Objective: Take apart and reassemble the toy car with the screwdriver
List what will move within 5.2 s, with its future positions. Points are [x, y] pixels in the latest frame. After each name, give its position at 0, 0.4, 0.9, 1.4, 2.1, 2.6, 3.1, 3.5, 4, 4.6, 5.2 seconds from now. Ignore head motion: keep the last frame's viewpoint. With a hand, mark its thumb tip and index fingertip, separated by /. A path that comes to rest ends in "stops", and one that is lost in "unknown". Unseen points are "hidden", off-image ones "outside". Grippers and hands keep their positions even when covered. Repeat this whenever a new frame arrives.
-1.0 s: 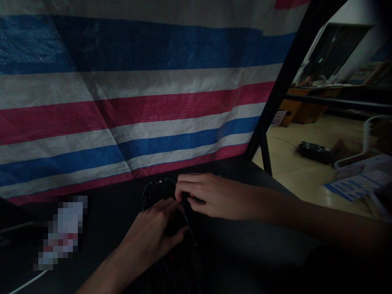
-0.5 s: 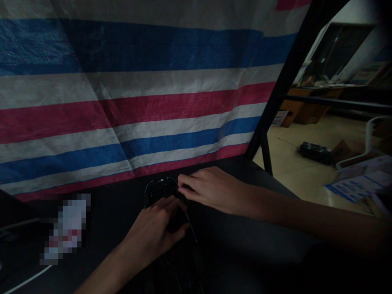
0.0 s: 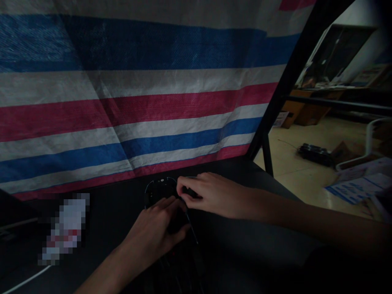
black-handled screwdriver: [189, 193] [191, 195] [193, 201] [195, 202] [192, 193] [188, 193] [191, 197] [191, 198] [189, 197] [187, 198] [183, 197]
right hand: [187, 200]/[183, 199] [188, 201]/[182, 196] [190, 209]/[182, 204] [196, 212]/[190, 212] [197, 203]/[182, 204] [183, 197]/[185, 197] [200, 201]/[191, 209] [190, 201]/[180, 204] [189, 204]/[181, 206] [186, 203]/[178, 195] [189, 206]/[183, 206]

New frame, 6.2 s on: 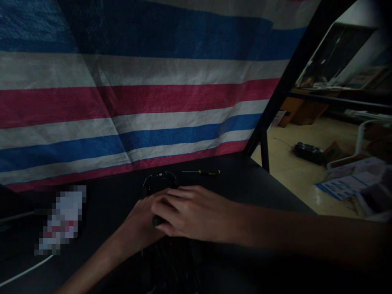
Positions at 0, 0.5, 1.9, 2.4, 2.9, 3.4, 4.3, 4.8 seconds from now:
black-handled screwdriver: [158, 220] [191, 182] [195, 205] [195, 208] [195, 208] [196, 208] [217, 198] [212, 192]
black battery cover: hidden hidden hidden hidden hidden [165, 191] [193, 189] [200, 203]
left hand: [172, 220]/[178, 203] [183, 223]/[183, 208] [183, 218]/[179, 210] [185, 208]/[179, 210] [188, 204]/[185, 203] [184, 200]/[182, 200] [211, 194]/[202, 194] [142, 194]/[131, 173]
right hand: [157, 227]/[155, 213] [185, 186]/[181, 187] [194, 198]/[192, 204] [194, 204]/[191, 209] [195, 203]/[192, 209] [195, 202]/[193, 208] [208, 187]/[208, 189] [207, 183]/[206, 186]

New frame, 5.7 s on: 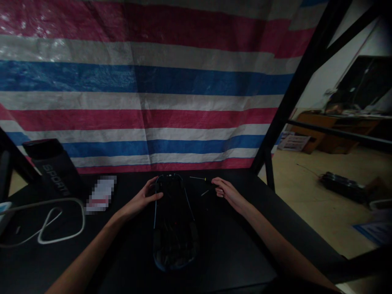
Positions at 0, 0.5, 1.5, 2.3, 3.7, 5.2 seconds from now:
black-handled screwdriver: [212, 189] [214, 191] [213, 189] [167, 185] [164, 188] [162, 189]
left hand: [162, 193]/[161, 178] [161, 193]/[162, 178] [159, 195]/[162, 179] [161, 198]/[165, 181] [161, 199]/[165, 184] [161, 200]/[163, 190]
right hand: [214, 182]/[214, 185] [217, 184]/[217, 187] [218, 182]/[217, 186] [156, 190]/[160, 188] [160, 191]/[159, 192] [156, 192]/[156, 193]

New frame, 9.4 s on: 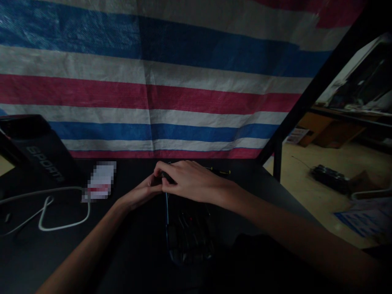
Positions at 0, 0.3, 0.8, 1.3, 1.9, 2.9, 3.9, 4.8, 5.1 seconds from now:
left hand: [168, 189]/[166, 180] [167, 189]/[167, 178] [168, 188]/[167, 179] [167, 188]/[168, 177] [168, 189]/[168, 176] [168, 188]/[171, 171] [168, 188]/[168, 177] stops
right hand: [161, 182]/[158, 179] [165, 185]/[163, 184] [167, 185]/[167, 182] [168, 185]/[163, 184] [166, 187]/[163, 182] [170, 186]/[167, 185] [166, 186]/[164, 185] [165, 187]/[164, 186] [164, 187]/[163, 181]

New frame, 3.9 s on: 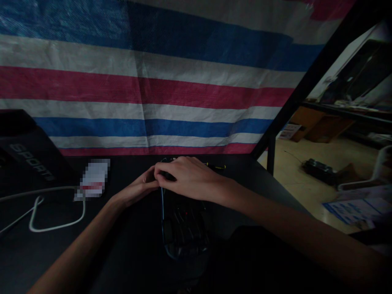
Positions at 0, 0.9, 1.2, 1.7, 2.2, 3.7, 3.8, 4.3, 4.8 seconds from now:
right hand: [160, 182]/[158, 181] [159, 183]/[158, 182] [158, 183]/[157, 178] [155, 179]/[156, 178] [160, 186]/[156, 185] [161, 181]/[157, 176] [163, 185]/[155, 180] [171, 184]/[148, 185] [156, 184]/[145, 184]

